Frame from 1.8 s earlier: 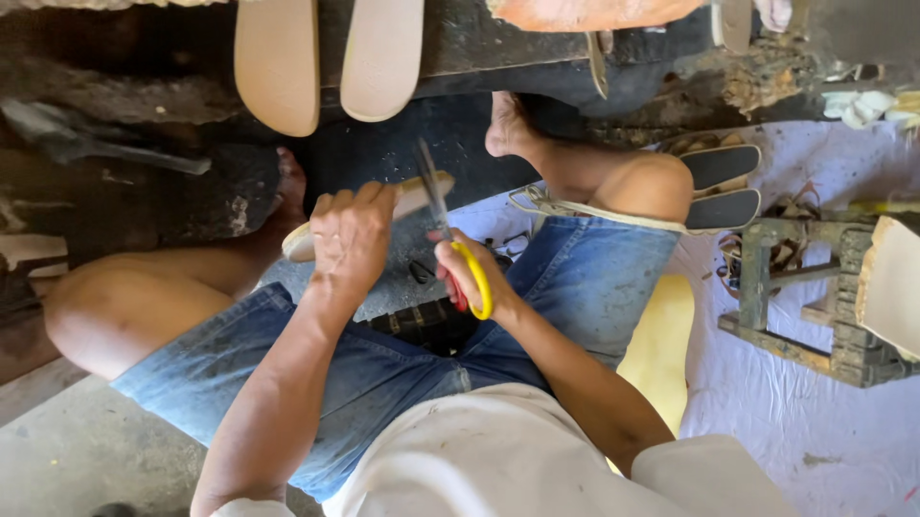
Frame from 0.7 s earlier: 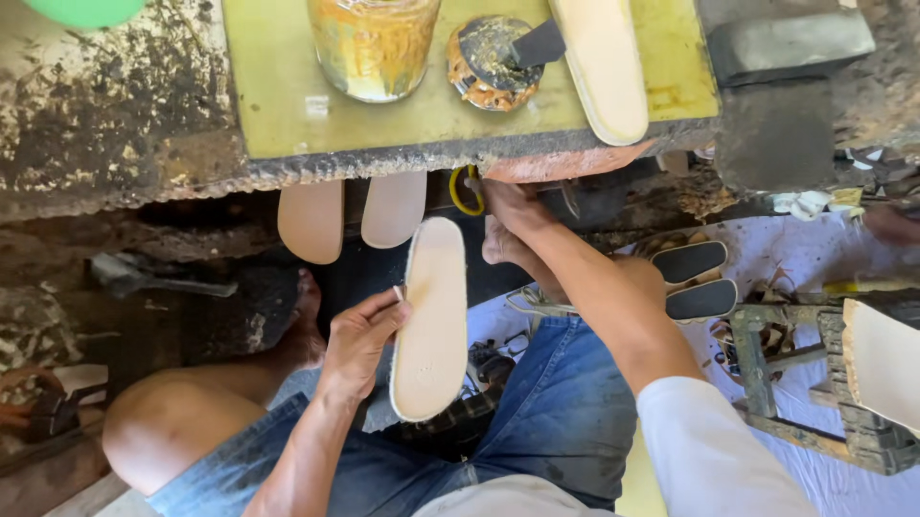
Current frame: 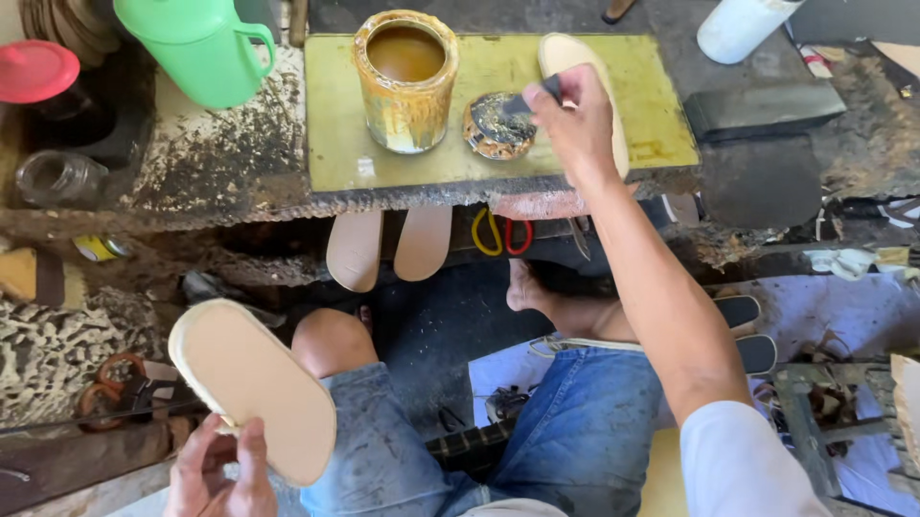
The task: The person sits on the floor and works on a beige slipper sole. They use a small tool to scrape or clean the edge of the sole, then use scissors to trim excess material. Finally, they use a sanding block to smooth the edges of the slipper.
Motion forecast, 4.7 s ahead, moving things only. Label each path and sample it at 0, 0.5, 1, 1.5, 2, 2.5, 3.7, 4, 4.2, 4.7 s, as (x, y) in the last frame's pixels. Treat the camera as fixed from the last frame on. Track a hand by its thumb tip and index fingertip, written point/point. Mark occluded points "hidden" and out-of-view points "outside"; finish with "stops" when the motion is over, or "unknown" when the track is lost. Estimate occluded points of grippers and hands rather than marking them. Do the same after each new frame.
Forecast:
beige slipper sole with braided trim: (253, 389) (270, 369) (281, 359) (436, 280) (428, 286) (423, 282) (431, 291) (432, 287) (432, 287) (452, 317)
flat dark grey glue spreader: (532, 99) (452, 17) (491, 38) (548, 294) (531, 315) (511, 311) (513, 316) (525, 321) (521, 324) (522, 316)
left hand: (253, 422)/(214, 417) (255, 402)/(240, 392) (276, 380)/(272, 362) (452, 312)/(446, 296) (462, 323)/(445, 310) (457, 324)/(449, 317) (458, 334)/(463, 339) (454, 327)/(457, 332) (456, 325)/(455, 327) (467, 331)/(457, 318)
right hand: (525, 100)/(540, 98) (430, 14)/outside (469, 35)/(475, 27) (554, 289)/(573, 249) (519, 312)/(537, 278) (492, 305)/(511, 270) (497, 304)/(510, 273) (509, 310)/(527, 281) (507, 316)/(529, 287) (520, 295)/(533, 271)

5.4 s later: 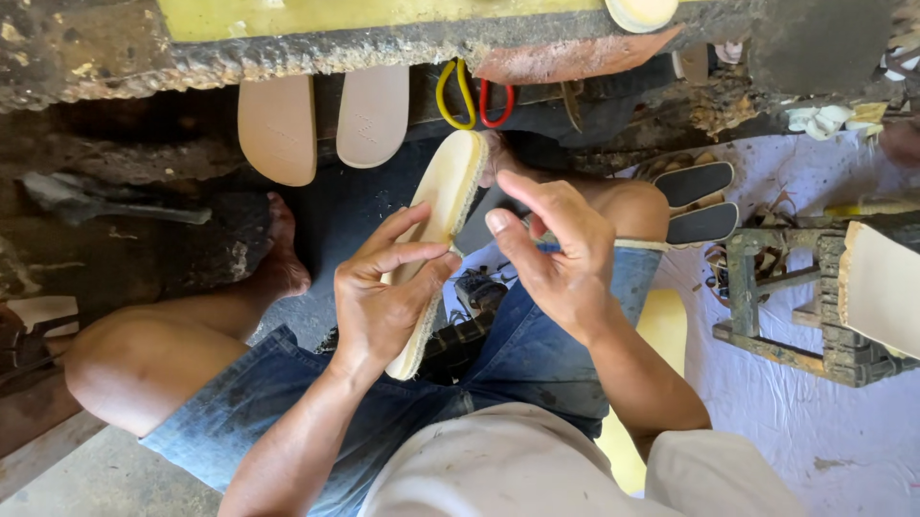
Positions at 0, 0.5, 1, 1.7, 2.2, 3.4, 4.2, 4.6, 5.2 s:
beige slipper sole with braided trim: (436, 241) (438, 273) (429, 260) (382, 235) (376, 216) (410, 259) (419, 253) (438, 258) (404, 243)
flat dark grey glue spreader: (489, 221) (534, 215) outside outside (467, 207) outside outside outside hidden
left hand: (461, 261)/(447, 246) (462, 261)/(451, 237) (449, 241)/(441, 224) (406, 236)/(391, 219) (421, 251)/(406, 242) (411, 242)/(404, 220) (432, 244)/(421, 223) (421, 239)/(426, 225) (333, 235)/(330, 182)
right hand: (499, 213)/(511, 171) (550, 211)/(576, 164) outside outside (485, 210)/(500, 165) outside (513, 261)/(427, 233) (544, 270)/(463, 227) (477, 340)/(451, 257)

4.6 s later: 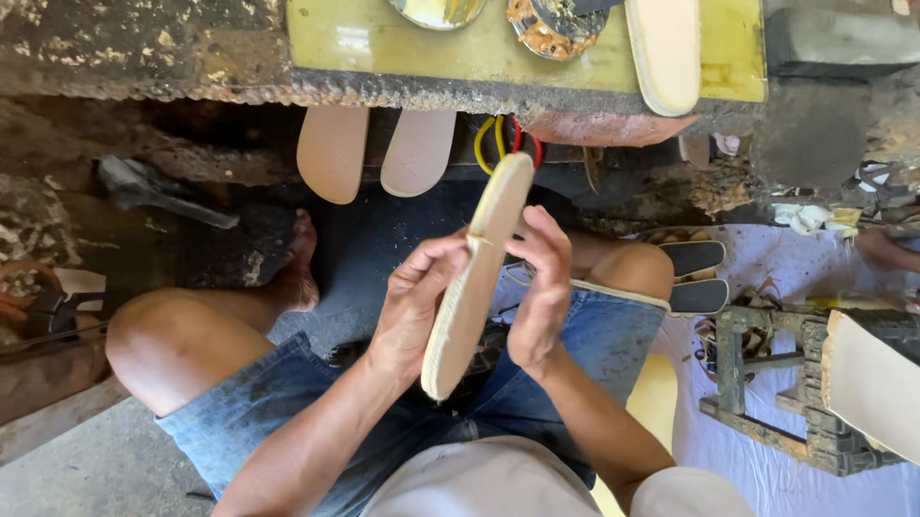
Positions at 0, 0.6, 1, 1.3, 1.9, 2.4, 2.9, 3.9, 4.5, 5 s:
beige slipper sole with braided trim: (477, 276) (449, 258) (510, 308) (474, 337) (456, 337) (455, 338) (457, 339) (458, 332) (507, 268) (473, 278)
left hand: (462, 258)/(468, 247) (395, 240)/(391, 197) (452, 324)/(427, 296) (440, 368)/(436, 339) (450, 351)/(441, 333) (451, 354)/(442, 338) (452, 356)/(444, 338) (453, 348)/(446, 331) (464, 364)/(477, 315) (444, 316)/(446, 299)
right hand: (577, 295)/(504, 252) (500, 358)/(486, 278) (587, 322)/(585, 297) (510, 342)/(497, 327) (477, 329)/(461, 301) (472, 343)/(469, 316) (473, 340)/(473, 312) (470, 335)/(461, 303) (500, 379)/(567, 278) (563, 221)/(586, 120)

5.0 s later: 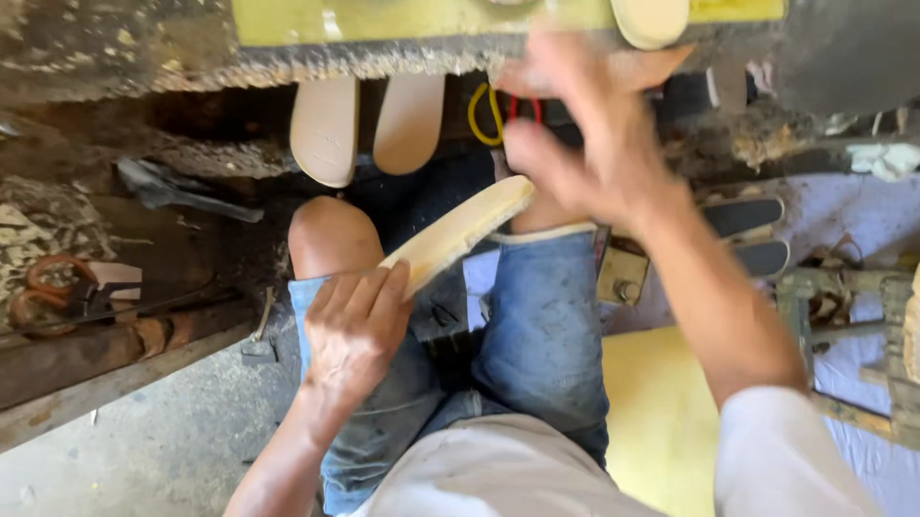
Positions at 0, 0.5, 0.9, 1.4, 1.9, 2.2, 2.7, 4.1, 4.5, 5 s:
beige slipper sole with braided trim: (436, 248) (473, 268) (466, 274) (485, 311) (496, 343) (496, 338) (458, 298) (490, 333) (492, 312) (474, 293)
left hand: (408, 288)/(408, 271) (430, 301)/(426, 274) (441, 298)/(440, 283) (477, 323)/(452, 337) (438, 267)/(454, 241) (414, 253)/(451, 267) (387, 308)/(398, 306) (518, 323)/(499, 291) (490, 267)/(474, 268) (408, 327)/(376, 278)
right hand: (512, 179)/(519, 66) (536, 85)/(535, 107) (505, 264)/(489, 235) (507, 252)/(507, 216) (484, 281)/(469, 236) (466, 298)/(454, 245) (442, 320)/(428, 274) (559, 273)/(548, 221) (577, 197)/(520, 168) (542, 290)/(533, 273)

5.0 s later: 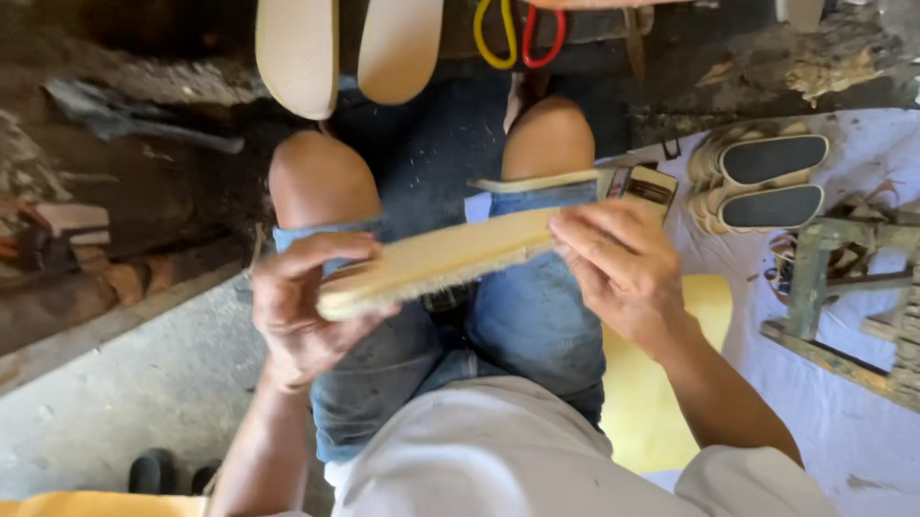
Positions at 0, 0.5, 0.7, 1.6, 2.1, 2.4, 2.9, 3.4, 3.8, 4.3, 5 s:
beige slipper sole with braided trim: (467, 256) (448, 252) (456, 248) (446, 251) (369, 267) (343, 230) (428, 288) (438, 286) (449, 278) (464, 275) (448, 325)
left hand: (387, 298)/(348, 239) (472, 270)/(452, 240) (484, 267)/(466, 242) (419, 235)/(450, 214) (414, 377)/(423, 295) (396, 319)/(400, 275) (418, 365)/(396, 299) (373, 319)/(367, 296) (349, 319)/(392, 302) (410, 304)/(449, 279) (473, 388)/(447, 311)
right hand: (548, 250)/(538, 231) (521, 263)/(508, 225) (519, 259)/(510, 230) (578, 332)/(517, 248) (491, 338)/(454, 287) (422, 291)/(405, 252) (458, 306)/(421, 313) (460, 319)/(431, 313) (519, 274)/(515, 238) (509, 281)/(518, 231) (527, 346)/(523, 299)

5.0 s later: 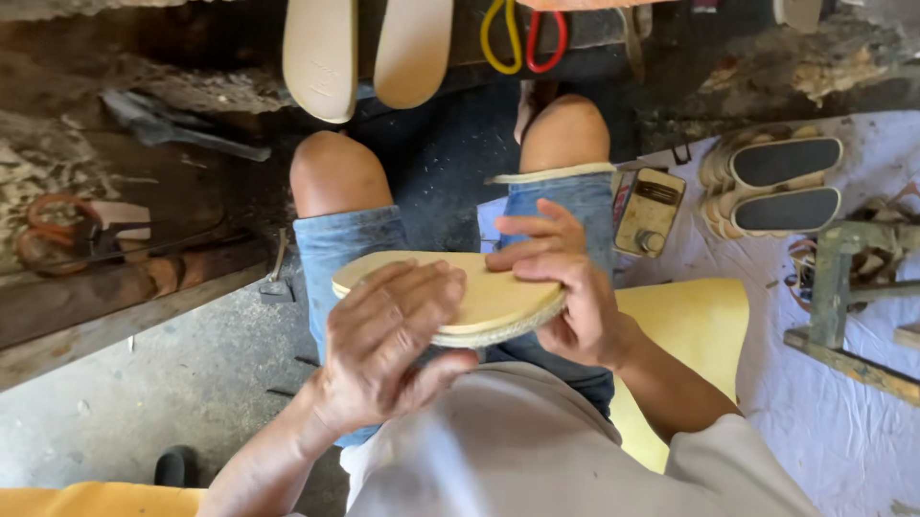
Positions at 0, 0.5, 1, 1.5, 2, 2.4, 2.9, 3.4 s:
beige slipper sole with braided trim: (453, 294) (428, 303) (397, 308) (403, 294) (456, 256) (461, 265) (478, 251) outside
left hand: (475, 352)/(451, 277) (456, 354)/(464, 348) (428, 385)/(429, 327) (303, 338)/(284, 301) (363, 300)/(386, 284) (408, 295)/(435, 287) (420, 275)/(459, 262) (305, 161)/(277, 131)
right hand: (527, 315)/(524, 274) (522, 346)/(493, 271) (470, 348)/(431, 312) (512, 344)/(540, 228) (540, 241)/(546, 222) (530, 257)/(543, 215) (527, 262)/(529, 227) (732, 99)/(747, 62)

